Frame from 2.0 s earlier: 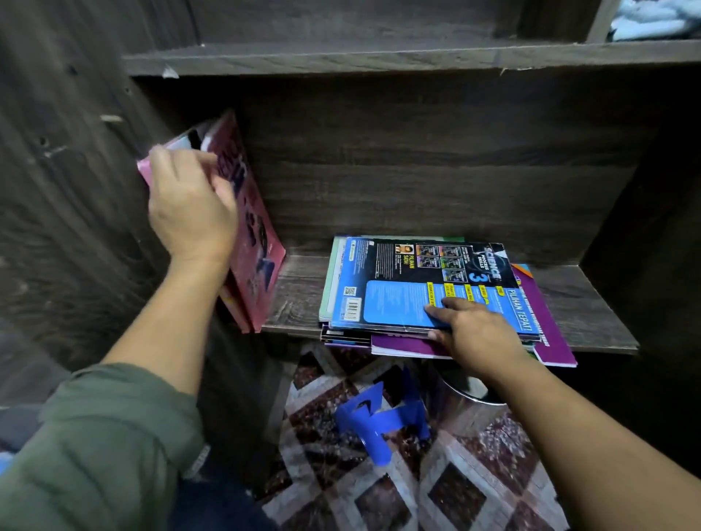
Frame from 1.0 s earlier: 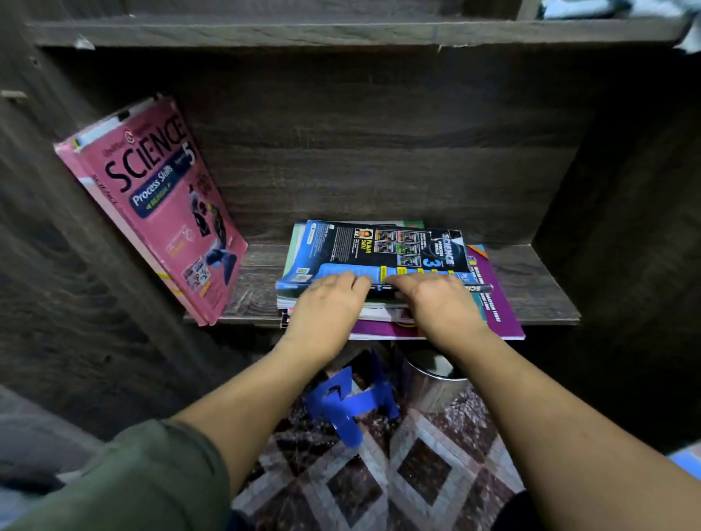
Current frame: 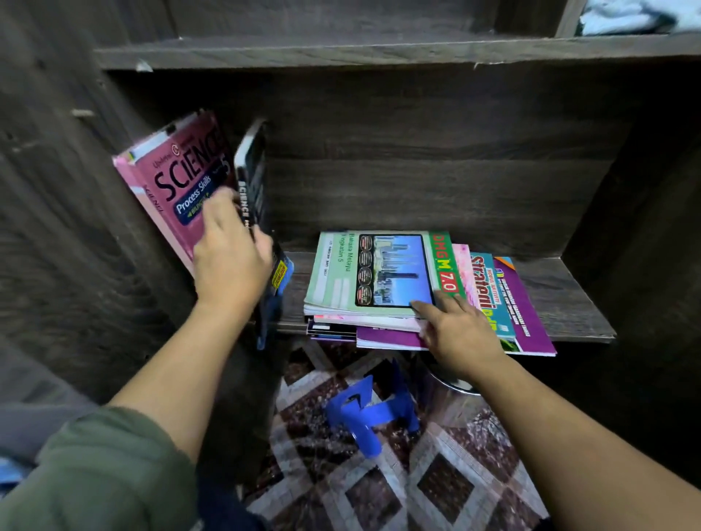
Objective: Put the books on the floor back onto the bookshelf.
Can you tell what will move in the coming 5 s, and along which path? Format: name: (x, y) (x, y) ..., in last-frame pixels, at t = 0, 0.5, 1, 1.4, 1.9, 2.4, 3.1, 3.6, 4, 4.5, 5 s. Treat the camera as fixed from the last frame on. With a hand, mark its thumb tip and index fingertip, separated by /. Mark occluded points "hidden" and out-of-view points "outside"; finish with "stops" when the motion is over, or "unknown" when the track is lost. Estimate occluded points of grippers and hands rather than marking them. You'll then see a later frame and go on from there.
black and blue Science book: (261, 230) (220, 216) (184, 157) stops
green Bahasa Melayu book: (383, 272) (383, 272) (383, 272) (373, 272) (392, 262) (519, 320) (442, 288) (414, 282) (356, 277) (236, 208) (238, 231)
left hand: (256, 232)/(232, 197) (196, 200)/(157, 163) (283, 259)/(264, 202) (369, 321)/(374, 293) (317, 272)/(340, 250) (344, 261)/(357, 205) (321, 300)/(317, 253) (362, 298)/(353, 289) (313, 263)/(292, 271) (200, 159)/(194, 123) (200, 229)/(175, 181)
right hand: (420, 323)/(413, 293) (419, 320)/(410, 295) (421, 328)/(424, 294) (424, 299)/(416, 294) (453, 297)/(453, 276) (412, 252)/(419, 247) (387, 340)/(378, 295) (468, 325)/(431, 289) (416, 329)/(396, 284) (378, 344)/(373, 303) (386, 344)/(377, 304)

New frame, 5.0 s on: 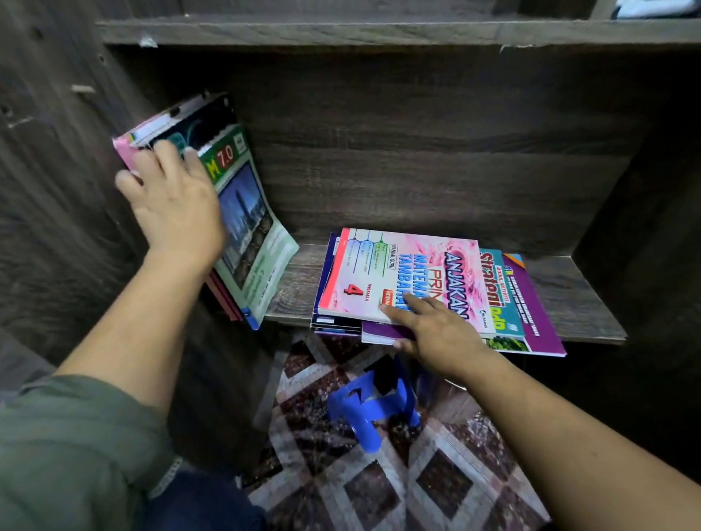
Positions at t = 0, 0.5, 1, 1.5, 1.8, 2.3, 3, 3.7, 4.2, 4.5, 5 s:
green Bahasa Melayu book: (243, 219) (207, 241) stops
pink Anjakan Prima maths book: (407, 276) (405, 277) (381, 256) (389, 217) (362, 199) (331, 246) (268, 218) (259, 268) stops
teal Strategi PdP book: (499, 290) (499, 290) (499, 290) (499, 290) (499, 290) (499, 290) (499, 290) (436, 279) (406, 285) (385, 271) (395, 220)
purple notebook: (535, 312) (535, 312) (535, 312) (535, 312) (535, 312) (535, 312) (535, 312) (536, 311) (494, 299) (388, 302) (400, 239)
left hand: (202, 216)/(177, 165) (360, 331)/(348, 258) (353, 273)/(367, 265) (314, 209)/(310, 191) (297, 152)/(266, 155) (276, 232)/(287, 218) (223, 164)/(216, 143) (359, 320)/(347, 254) (328, 286)/(347, 275) (342, 301)/(360, 283) (315, 233)/(317, 226)
right hand: (391, 339)/(383, 299) (439, 322)/(430, 290) (411, 269)/(419, 231) (439, 230)/(481, 172) (391, 240)/(411, 238) (395, 327)/(395, 292) (391, 330)/(394, 301) (428, 309)/(416, 289) (418, 335)/(403, 295) (425, 300)/(417, 293) (454, 272)/(485, 206)

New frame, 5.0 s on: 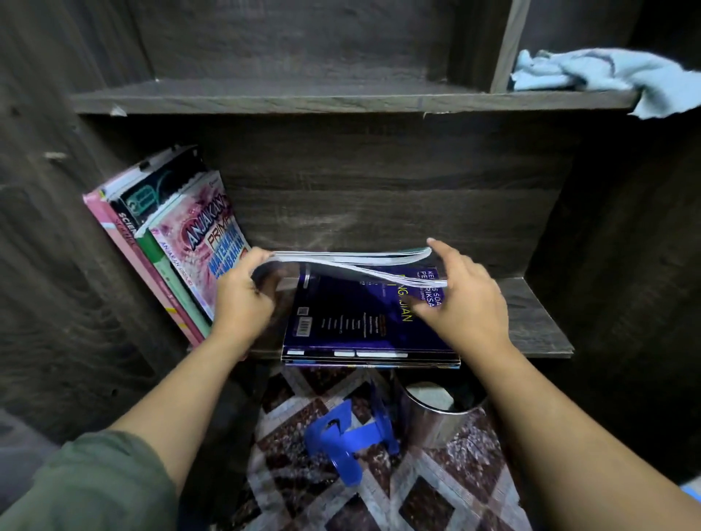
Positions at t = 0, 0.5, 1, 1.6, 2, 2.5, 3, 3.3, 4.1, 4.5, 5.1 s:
teal Strategi PdP book: (350, 257) (343, 232) (363, 323) (220, 259) (239, 294) (234, 280) (241, 268) (229, 258) (231, 276) (233, 269) (231, 253)
purple notebook: (356, 274) (321, 230) (350, 303) (213, 202) (232, 239) (191, 168) (199, 171) (197, 163) (184, 188) stops
left hand: (280, 271)/(281, 264) (265, 242)/(257, 244) (320, 303)/(302, 294) (195, 219)/(178, 152) (220, 238)/(187, 168) (187, 186)/(180, 163) (189, 190)/(174, 180) (177, 193)/(161, 184) (207, 255)/(167, 217) (207, 248)/(177, 232) (199, 224)/(180, 217)
right hand: (409, 301)/(430, 241) (386, 281)/(391, 276) (338, 344)/(337, 317) (367, 375)/(365, 325) (367, 376)/(364, 324) (368, 374)/(363, 322) (367, 371)/(364, 321) (366, 372)/(363, 321) (359, 354)/(361, 319) (351, 343)/(368, 311) (353, 340)/(369, 308)

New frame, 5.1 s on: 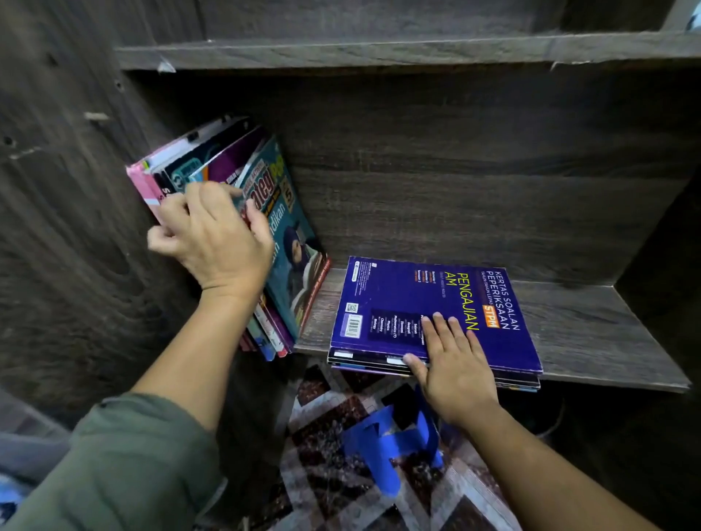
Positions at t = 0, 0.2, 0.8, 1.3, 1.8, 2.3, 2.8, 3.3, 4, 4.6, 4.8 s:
green Bahasa Melayu book: (260, 334) (260, 334) (260, 334) (247, 259) (232, 167) (264, 249) (290, 255) (250, 247) (211, 242) hidden hidden
pink Anjakan Prima maths book: (271, 328) (271, 328) (271, 328) (270, 322) (270, 313) (270, 302) (305, 313) (252, 260) (264, 349) stops
teal Strategi PdP book: (285, 241) (279, 242) (279, 242) (259, 245) (268, 289) (299, 303) (320, 302) (281, 264) (274, 243) (274, 254) (277, 248)
purple notebook: (235, 159) (235, 159) (235, 172) (208, 294) (159, 312) (160, 328) (241, 251) (221, 224) (213, 157) stops
left hand: (248, 204)/(228, 195) (250, 219)/(201, 177) (235, 214)/(191, 170) (153, 284)/(117, 159) (81, 306)/(31, 162) (87, 272)/(104, 159) (187, 199)/(207, 126) (192, 224)/(132, 159) (187, 240)/(158, 176) (255, 261)/(217, 200) (263, 256)/(221, 193)
right hand: (416, 351)/(428, 310) (412, 353)/(427, 312) (408, 351)/(422, 314) (272, 274)/(281, 201) (213, 241)/(203, 194) (262, 222)/(280, 198) (309, 230)/(317, 197) (238, 284)/(282, 195) (251, 334)/(275, 259) (434, 395)/(431, 351) (436, 384)/(431, 328)

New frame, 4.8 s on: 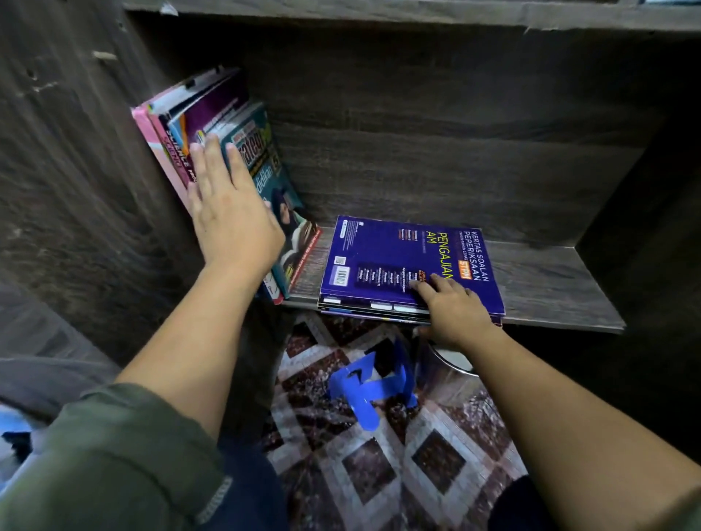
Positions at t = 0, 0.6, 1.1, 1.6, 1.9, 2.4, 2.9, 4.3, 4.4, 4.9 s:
teal Strategi PdP book: (274, 197) (265, 199) (266, 198) (235, 186) (223, 250) stops
dark blue Pengajian Am book: (411, 263) (408, 263) (395, 268) (345, 230) (294, 186) (250, 185) (263, 190) (252, 183) (243, 199) (243, 207)
black Modul SPM book: hidden hidden hidden (364, 266) (364, 266) (364, 266) (397, 269) (286, 181) (265, 185) (264, 188)
purple and light blue notebooks: hidden hidden hidden hidden hidden hidden hidden (385, 268) (385, 268) (402, 275)
left hand: (261, 203)/(221, 140) (242, 212)/(213, 151) (249, 212)/(220, 152) (217, 195)/(193, 135) (198, 182)/(189, 140) (227, 186)/(191, 120) (242, 194)/(203, 114) (214, 179)/(195, 108) (214, 173)/(196, 109) (250, 184)/(205, 115)
right hand: (414, 325)/(411, 278) (409, 317)/(442, 268) (452, 316)/(434, 275) (406, 210)/(396, 189) (305, 180)/(279, 139) (354, 296)/(359, 264) (403, 325)/(404, 275) (305, 177)/(237, 115) (317, 196)/(244, 129) (412, 339)/(421, 285)

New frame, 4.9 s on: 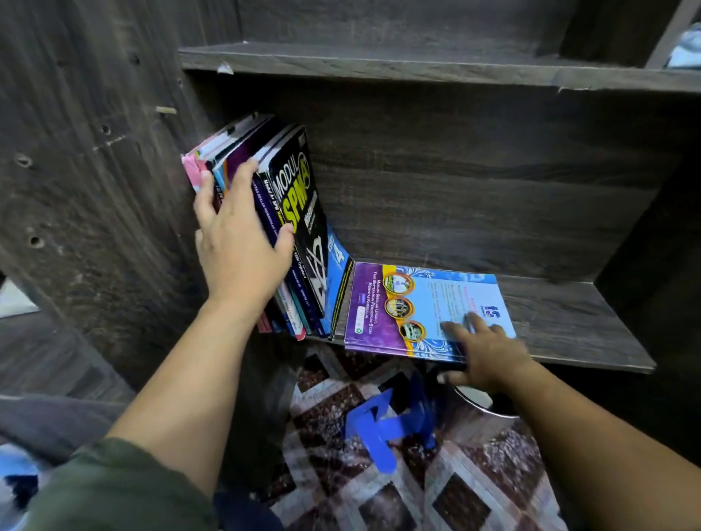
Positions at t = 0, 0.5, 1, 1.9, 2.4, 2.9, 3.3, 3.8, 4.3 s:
purple notebook: (245, 148) (245, 148) (245, 148) (245, 148) (245, 148) (238, 153) (224, 174) (294, 336) (374, 237)
dark blue Pengajian Am book: (279, 246) (279, 249) (281, 254) (281, 247) (290, 252) (289, 261) stops
black Modul SPM book: (305, 230) (306, 225) (292, 242) (290, 246) (296, 251) (302, 267) stops
purple and light blue notebooks: (427, 312) (412, 288) (315, 230) (308, 230) (314, 249) (311, 238) (320, 234) stops
left hand: (288, 225)/(251, 161) (280, 229)/(250, 160) (242, 220)/(227, 179) (263, 230)/(238, 177) (256, 239)/(235, 180) (226, 201)/(213, 176) (234, 237)/(189, 165) (268, 258)/(258, 202) (357, 203)/(362, 127)
right hand: (438, 378)/(444, 321) (490, 293)/(485, 273) (318, 225)/(316, 152) (306, 262)/(310, 194) (288, 239)/(254, 152) (300, 239)/(283, 140) (413, 340)/(394, 294) (436, 350)/(440, 316) (423, 331)/(437, 303)

